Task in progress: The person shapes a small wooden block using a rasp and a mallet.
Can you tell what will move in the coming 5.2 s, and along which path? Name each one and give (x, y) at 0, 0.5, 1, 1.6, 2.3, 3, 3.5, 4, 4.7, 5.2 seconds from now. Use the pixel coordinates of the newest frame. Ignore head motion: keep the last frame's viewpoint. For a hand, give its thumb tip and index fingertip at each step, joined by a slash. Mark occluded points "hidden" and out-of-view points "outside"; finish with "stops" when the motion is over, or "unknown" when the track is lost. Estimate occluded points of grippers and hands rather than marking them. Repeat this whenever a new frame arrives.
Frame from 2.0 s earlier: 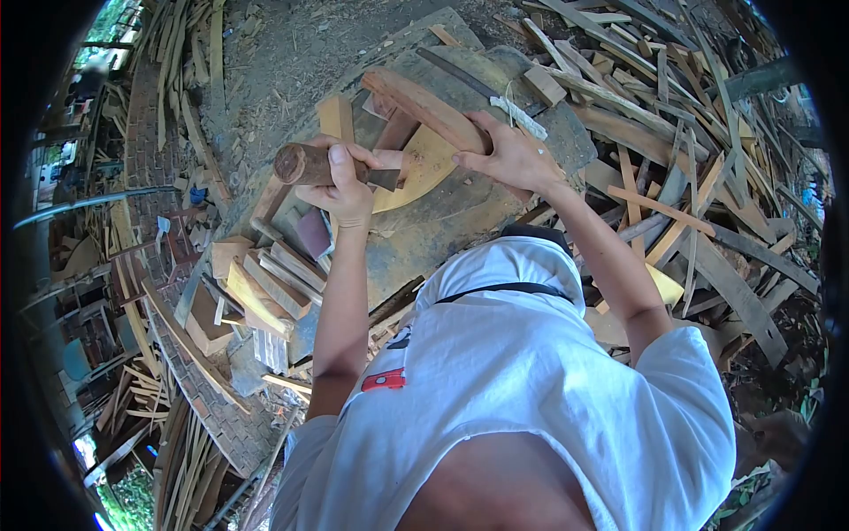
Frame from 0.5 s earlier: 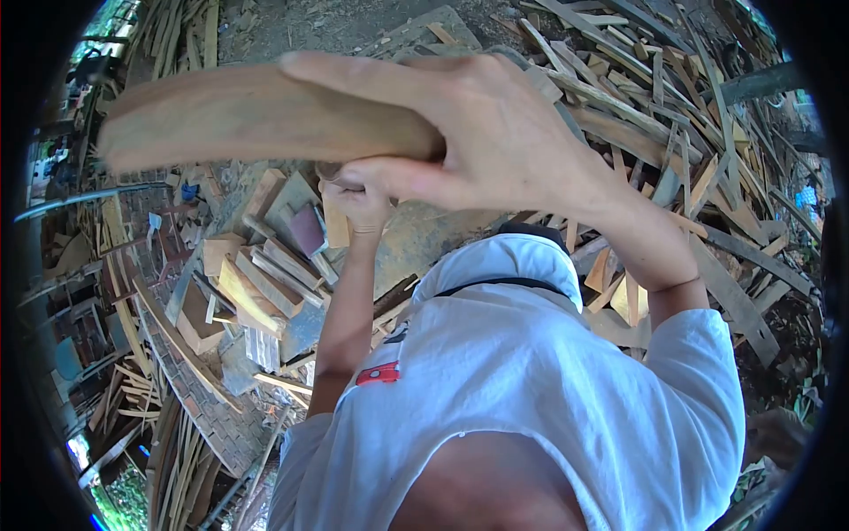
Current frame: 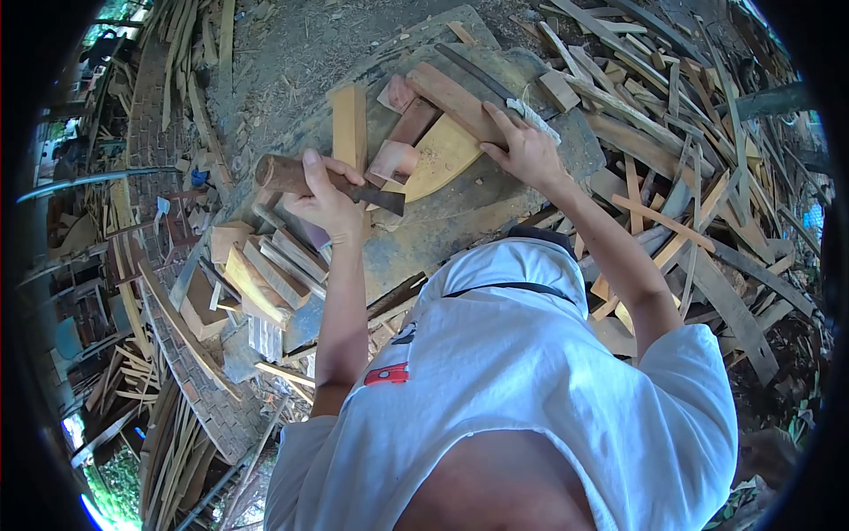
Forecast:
wide chisel with round wooden handle: (332, 185) (462, 125) (474, 121) (451, 104) (465, 116) (396, 120) (407, 126) (416, 132) (570, 140) (561, 107)
small notched reddish wooden block: (394, 162) (397, 165) (400, 168) (413, 168) (403, 180) (391, 178) (389, 177) (394, 171) (405, 173) (402, 173)
left hand: (308, 151)/(332, 167) (441, 164)/(423, 90) (405, 190)/(401, 142) (418, 189)/(398, 153) (405, 185)/(404, 153) (399, 186)/(400, 162) (403, 190)/(400, 166) (399, 189)/(399, 159) (404, 185)/(405, 159) (404, 189)/(400, 153)
right hand: (486, 148)/(492, 103) (440, 159)/(440, 128) (455, 135)/(458, 122) (429, 130)/(430, 113) (450, 137)/(446, 121) (400, 155)/(412, 134) (410, 159)/(418, 138) (412, 158)/(411, 135) (569, 162)/(567, 154) (546, 104)/(545, 100)

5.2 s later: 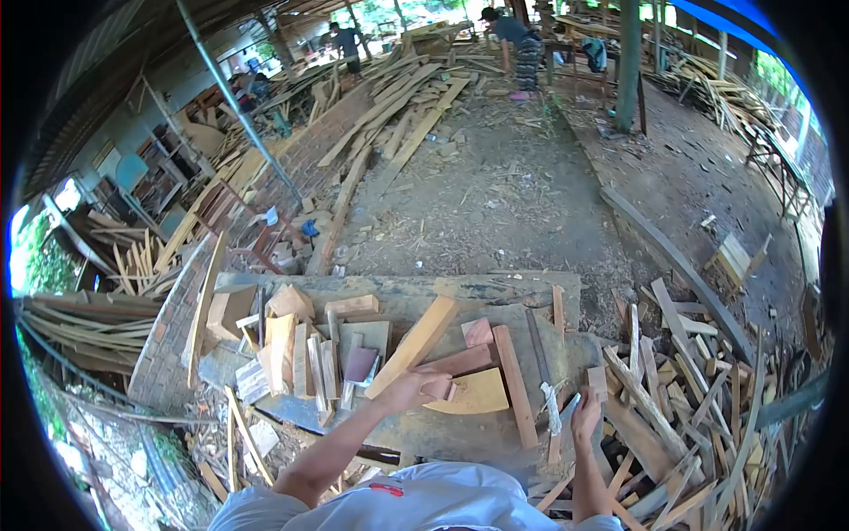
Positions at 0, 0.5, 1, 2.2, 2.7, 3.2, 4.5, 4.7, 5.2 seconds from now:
wide chisel with round wooden handle: (584, 402) hidden hidden (558, 417) stops
long metal rasp with white wrapped handle: (543, 368) (543, 368) (524, 407) (453, 372) (450, 374) (463, 386) (468, 390) (467, 393) (458, 375)
left hand: (432, 399)/(448, 376) (442, 400)/(450, 373) (431, 382)/(450, 383) (449, 385)/(440, 362) (445, 388)/(440, 365) (452, 392)/(446, 368) stops
right hand: (574, 395)/(575, 392) (547, 393)/(557, 375) (503, 403)/(514, 387) (468, 412)/(470, 406) (462, 407)/(466, 403) (471, 410)/(475, 404) (477, 408)/(480, 404) (475, 412)/(479, 406) (468, 405)/(472, 398)

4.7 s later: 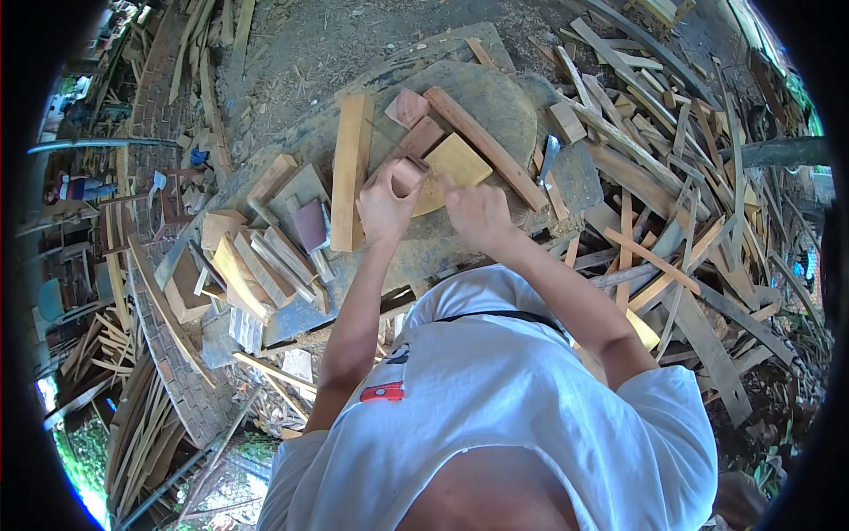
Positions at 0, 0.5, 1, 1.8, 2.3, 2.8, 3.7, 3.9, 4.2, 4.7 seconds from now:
small notched reddish wooden block: (407, 174) (405, 176) (417, 183) (406, 177) (403, 177) (424, 185) (415, 177) (419, 180) (415, 180) (409, 209)
long metal rasp with white wrapped handle: (435, 178) (413, 164) (434, 169) (414, 165) (414, 164) (441, 172) (446, 186) (438, 171) (427, 167) (437, 145)
left hand: (419, 184)/(397, 161) (417, 185)/(395, 162) (422, 190)/(403, 167) (419, 189)/(395, 166) (419, 188)/(396, 167) (430, 191)/(410, 169) (429, 189)/(408, 163) (432, 194)/(411, 167) (431, 190)/(408, 163) (415, 230)/(404, 179)

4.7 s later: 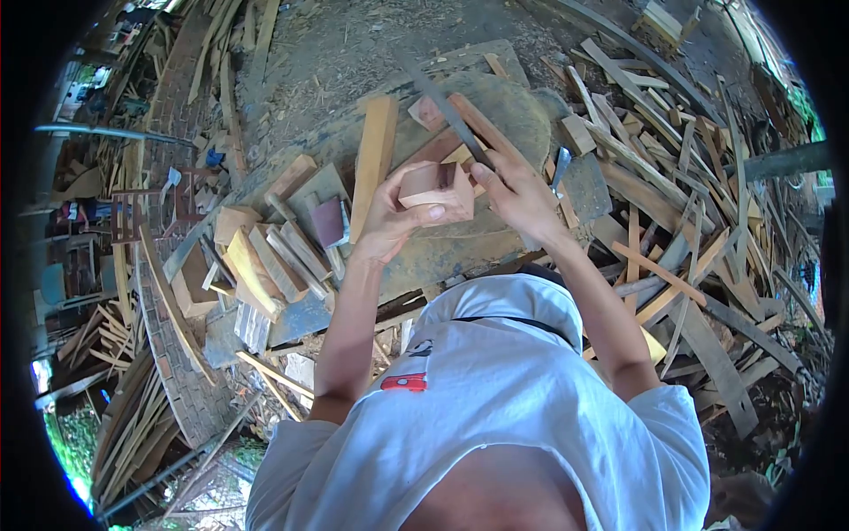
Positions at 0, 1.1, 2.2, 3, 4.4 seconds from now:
long metal rasp with white wrapped handle: (464, 135) (472, 143) (455, 183) stops
left hand: (443, 209)/(433, 165) (441, 176)/(426, 158) (446, 188)/(412, 162) (444, 190)/(411, 162) (448, 184)/(420, 163)
right hand: (475, 171)/(472, 173) (464, 169)/(461, 174) (469, 195)/(471, 190) (472, 198)/(474, 194) (474, 203)/(476, 192)

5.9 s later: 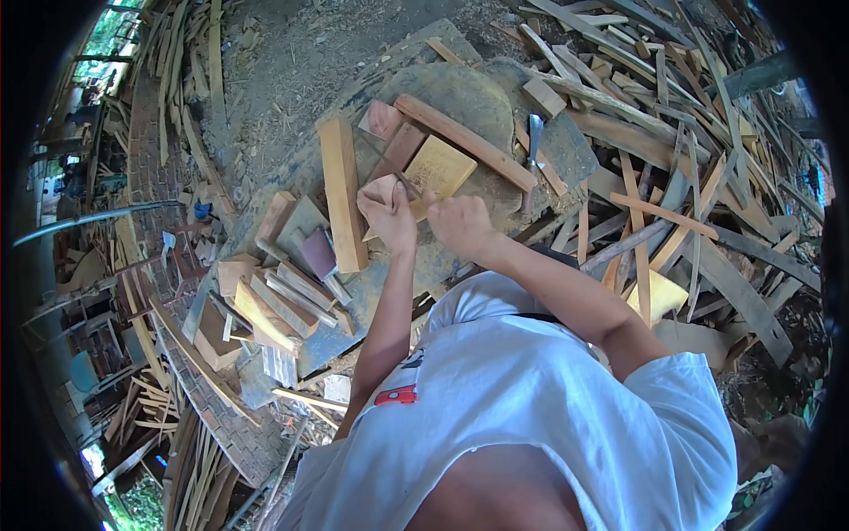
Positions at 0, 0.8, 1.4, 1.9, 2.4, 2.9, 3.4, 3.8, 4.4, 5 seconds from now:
small notched reddish wooden block: (382, 192) (392, 198) (385, 220) (372, 231) (388, 233) (386, 229) (375, 220) (390, 197) stops
long metal rasp with white wrapped handle: (410, 185) (425, 188) (404, 154) (389, 160) (394, 162) (386, 166) (352, 189) (419, 177) (423, 191) (420, 191)
left hand: (401, 187)/(365, 187) (409, 196)/(377, 185) (401, 235)/(369, 187) (395, 254)/(353, 194) (345, 229)/(387, 192) (343, 227)/(390, 197) (349, 210)/(361, 195) (381, 186)/(371, 185) (408, 198)/(365, 188) (408, 199)/(369, 188)
right hand: (439, 214)/(440, 208) (445, 200)/(446, 191) (409, 193)/(419, 201) (396, 212)/(404, 206) (399, 191)/(399, 214) (401, 185)/(398, 211) (400, 209)/(388, 179) (446, 196)/(451, 203) (442, 213)/(440, 202) (440, 213)/(431, 188)

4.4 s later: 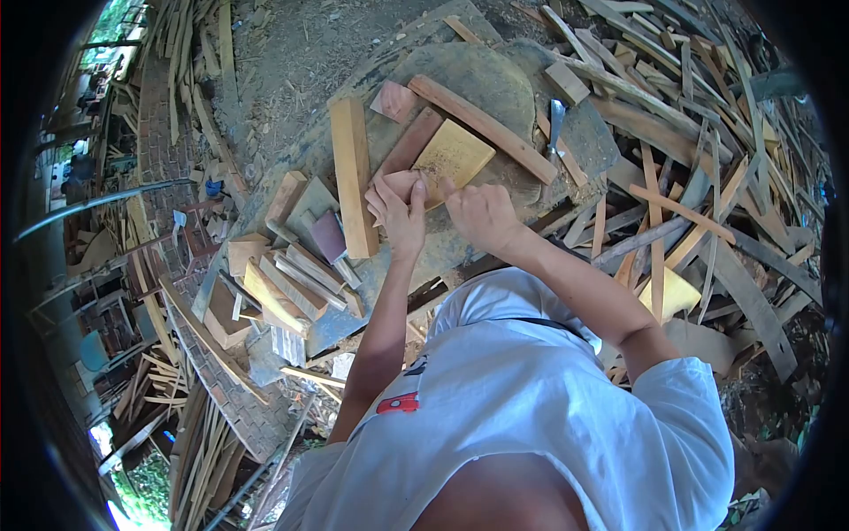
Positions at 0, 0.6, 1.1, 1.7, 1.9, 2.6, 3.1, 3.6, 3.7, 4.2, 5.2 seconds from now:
small notched reddish wooden block: (402, 186) (404, 187) (407, 186) (411, 186) (409, 190) (412, 208) (430, 181) (417, 172) (417, 172) (419, 178) (422, 179)
long metal rasp with white wrapped handle: (436, 179) (434, 178) (433, 177) (423, 166) (446, 157) (442, 178) (441, 158) (428, 159) (431, 163) (431, 169) (435, 169)
right hand: (456, 202)/(455, 191) (454, 202)/(446, 175) (453, 200)/(448, 174) (458, 194)/(457, 182) (465, 183)/(466, 170) (461, 199)/(462, 187) (469, 187)/(470, 180) (453, 184)/(454, 171) (450, 182)/(451, 169) (449, 184)/(452, 179) (455, 189)/(456, 179)

